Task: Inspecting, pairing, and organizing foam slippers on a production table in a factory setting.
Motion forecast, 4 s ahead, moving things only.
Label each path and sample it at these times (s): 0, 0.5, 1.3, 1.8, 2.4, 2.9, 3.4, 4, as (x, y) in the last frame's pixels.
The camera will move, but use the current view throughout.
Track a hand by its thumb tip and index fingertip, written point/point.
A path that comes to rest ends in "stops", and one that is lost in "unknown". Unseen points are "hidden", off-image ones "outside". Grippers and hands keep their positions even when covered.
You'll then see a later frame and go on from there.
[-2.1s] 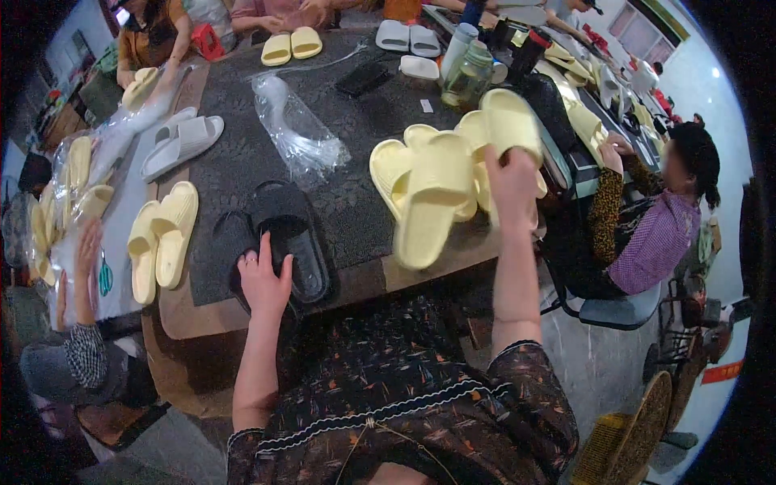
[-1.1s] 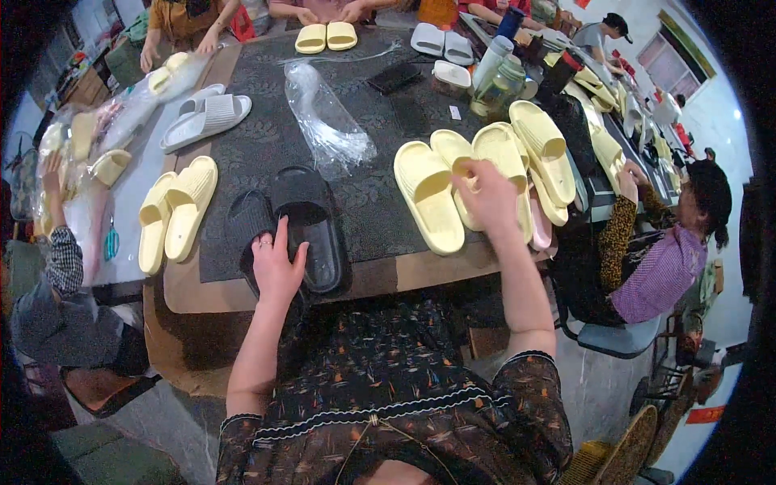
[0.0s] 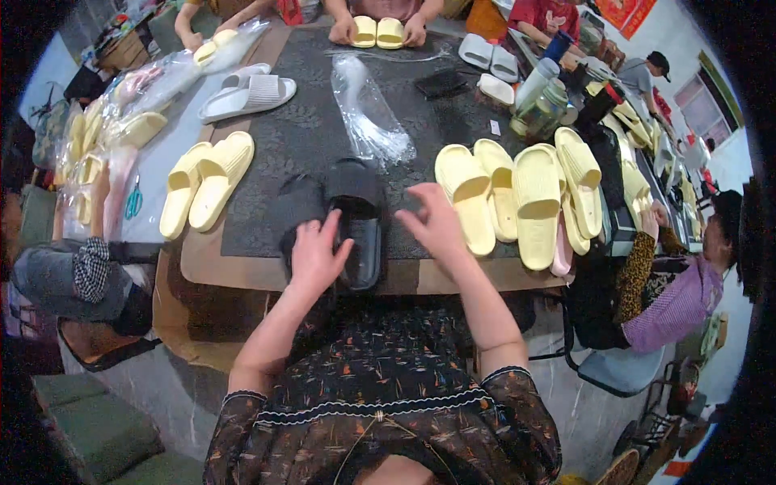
black foam slipper (left foot): (303, 224) (324, 255) (323, 253) (330, 253) stops
black foam slipper (right foot): (356, 223) (376, 233) (377, 236) (381, 241) stops
thin clear plastic tie: hidden hidden hidden (380, 155) (373, 160) (362, 161) (353, 167) (347, 176)
left hand: (348, 243)/(335, 211) (323, 224)/(320, 212) (342, 195)/(329, 176) (356, 178)/(356, 175) (351, 182)/(350, 178) (322, 158)/(327, 161) (345, 167)/(345, 164) (324, 164)/(326, 165)
right hand: (402, 215)/(414, 188) (378, 225)/(387, 194) (359, 179)/(355, 170) (384, 156)/(382, 151) (383, 155)/(382, 158) (379, 154)/(379, 152) (364, 174)/(365, 170) (363, 177)/(366, 170)

